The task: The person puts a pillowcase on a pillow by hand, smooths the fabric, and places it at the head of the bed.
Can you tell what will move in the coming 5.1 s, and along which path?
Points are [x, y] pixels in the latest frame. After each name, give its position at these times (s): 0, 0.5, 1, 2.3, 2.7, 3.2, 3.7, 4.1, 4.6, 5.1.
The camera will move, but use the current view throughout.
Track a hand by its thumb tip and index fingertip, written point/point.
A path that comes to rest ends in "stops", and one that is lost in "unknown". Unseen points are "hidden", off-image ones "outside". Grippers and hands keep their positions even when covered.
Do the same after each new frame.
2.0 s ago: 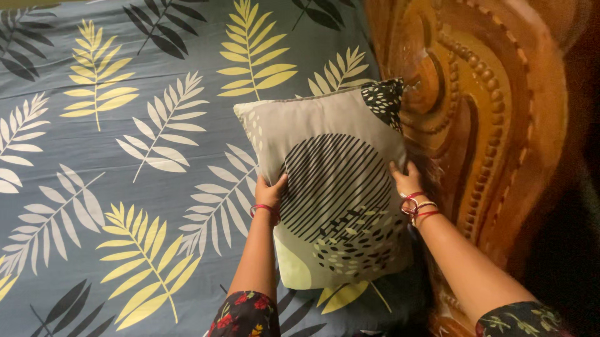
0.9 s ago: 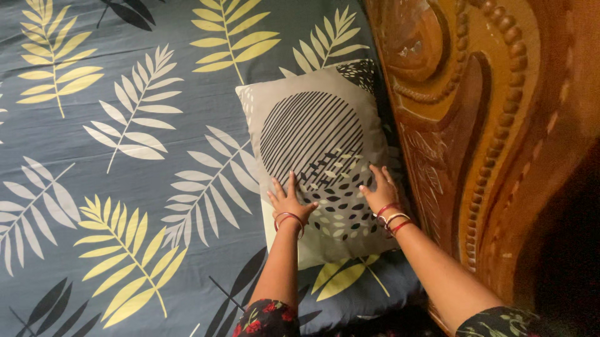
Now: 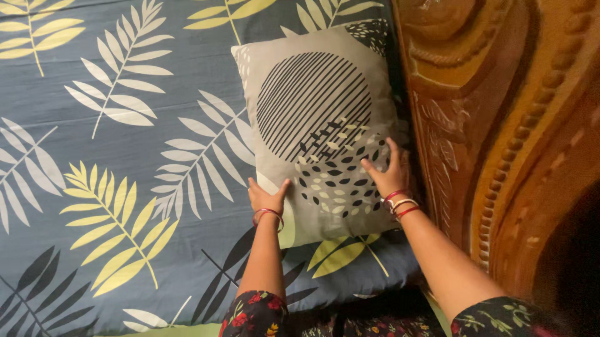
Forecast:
grey pillow with striped circle print: [319, 134] [311, 122] [314, 136] [316, 143] stops
left hand: [291, 183]/[249, 178] [283, 179]/[251, 181] [290, 197]/[254, 197] [300, 109]/[274, 88] [302, 116]/[271, 95] [288, 69]/[261, 44] [291, 76]/[261, 48] [282, 66]/[259, 52] [267, 67]/[240, 48] [273, 68]/[247, 46]
right hand: [361, 166]/[387, 138] [359, 153]/[388, 129] [370, 168]/[394, 148] [319, 137]/[327, 104] [315, 86]/[339, 52] [313, 92]/[333, 59] [309, 73]/[326, 40] [314, 77]/[325, 45] [294, 67]/[308, 35] [302, 50]/[319, 24]

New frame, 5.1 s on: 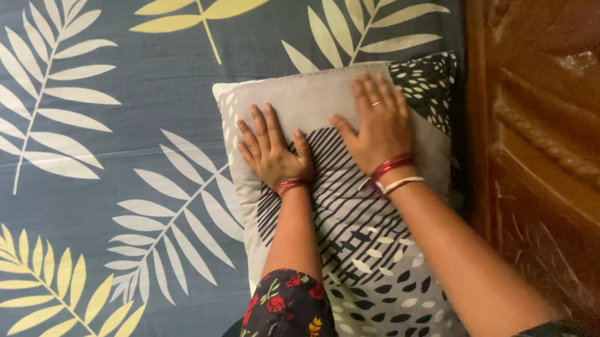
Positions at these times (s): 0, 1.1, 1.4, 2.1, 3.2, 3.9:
left hand: [298, 131]/[268, 104] [302, 136]/[270, 109] [311, 143]/[266, 115] [330, 210]/[283, 173] [321, 234]/[268, 199] [306, 235]/[258, 204]
right hand: [336, 115]/[360, 78] [356, 160]/[398, 119] [356, 161]/[394, 120] [365, 191]/[405, 155] [351, 216]/[402, 190] [345, 218]/[393, 194]

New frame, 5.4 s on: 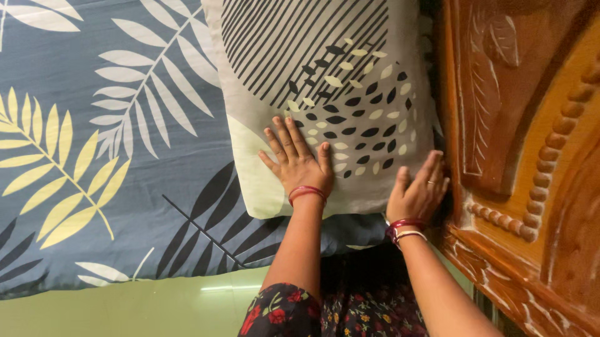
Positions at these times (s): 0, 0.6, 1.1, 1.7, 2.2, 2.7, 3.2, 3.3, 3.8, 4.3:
left hand: [326, 144]/[288, 120] [297, 145]/[271, 124] [308, 137]/[275, 110] [335, 164]/[304, 133] [375, 171]/[317, 116] [375, 236]/[328, 127] outside/[586, 259] outside outside outside
right hand: [404, 164]/[440, 148] [324, 138]/[341, 99] [327, 145]/[343, 104] [363, 144]/[387, 109] [412, 150]/[453, 81] [440, 228]/[518, 145] outside outside outside outside

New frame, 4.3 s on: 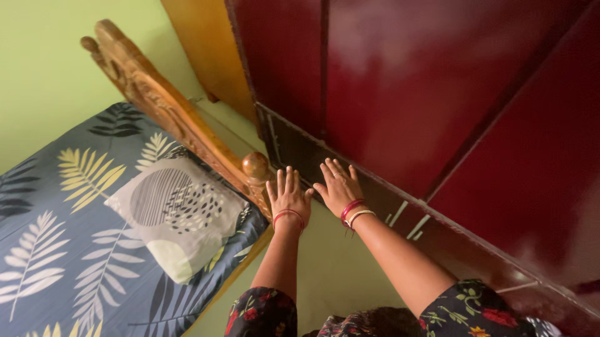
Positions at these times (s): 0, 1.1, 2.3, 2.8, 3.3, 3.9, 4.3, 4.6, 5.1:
left hand: [311, 190]/[294, 169] [278, 199]/[265, 176] [325, 232]/[311, 205] [382, 274]/[372, 239] [441, 323]/[433, 282] outside outside outside outside
right hand: [315, 184]/[324, 163] [285, 198]/[299, 177] [331, 235]/[346, 214] [382, 274]/[404, 256] [441, 325]/[467, 312] outside outside outside outside

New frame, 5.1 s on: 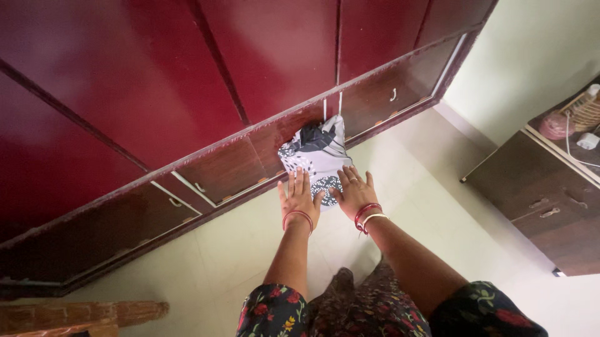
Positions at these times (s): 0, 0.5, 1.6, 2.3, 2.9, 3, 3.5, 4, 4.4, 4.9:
pillow in loose grey and black pillowcase: [317, 161] [317, 161] [317, 161] [317, 161] [317, 161] [317, 161] [317, 161] [317, 161] [317, 161] [320, 108]
left hand: [323, 192]/[304, 170] [327, 185]/[310, 165] [317, 167]/[300, 152] [334, 137]/[315, 130] [334, 123]/[312, 116] [335, 122]/[314, 117] [340, 127]/[323, 128] [331, 113]/[316, 113] [329, 116]/[316, 116] [327, 110]/[314, 101]
right hand: [332, 188]/[341, 169] [338, 181]/[347, 163] [338, 163]/[348, 145] [355, 127]/[359, 110] [350, 120]/[348, 104] [348, 119]/[346, 104] [335, 109]/[329, 102] [341, 103]/[335, 99] [340, 86]/[335, 87] [335, 101]/[333, 103]

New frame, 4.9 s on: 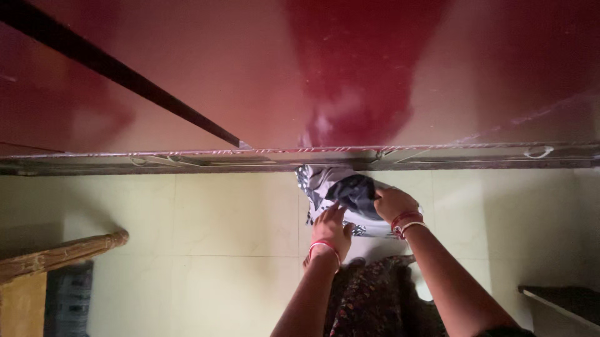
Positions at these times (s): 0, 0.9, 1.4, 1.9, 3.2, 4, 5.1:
pillow in loose grey and black pillowcase: [352, 206] [328, 235] [321, 257] [262, 270] outside outside outside
left hand: [351, 228]/[344, 204] [358, 219]/[358, 205] [312, 204]/[314, 200] [228, 186]/[244, 183] outside unknown
right hand: [378, 201]/[378, 197] [365, 221]/[369, 212] [329, 217]/[338, 213] [306, 234]/[308, 215] outside outside outside

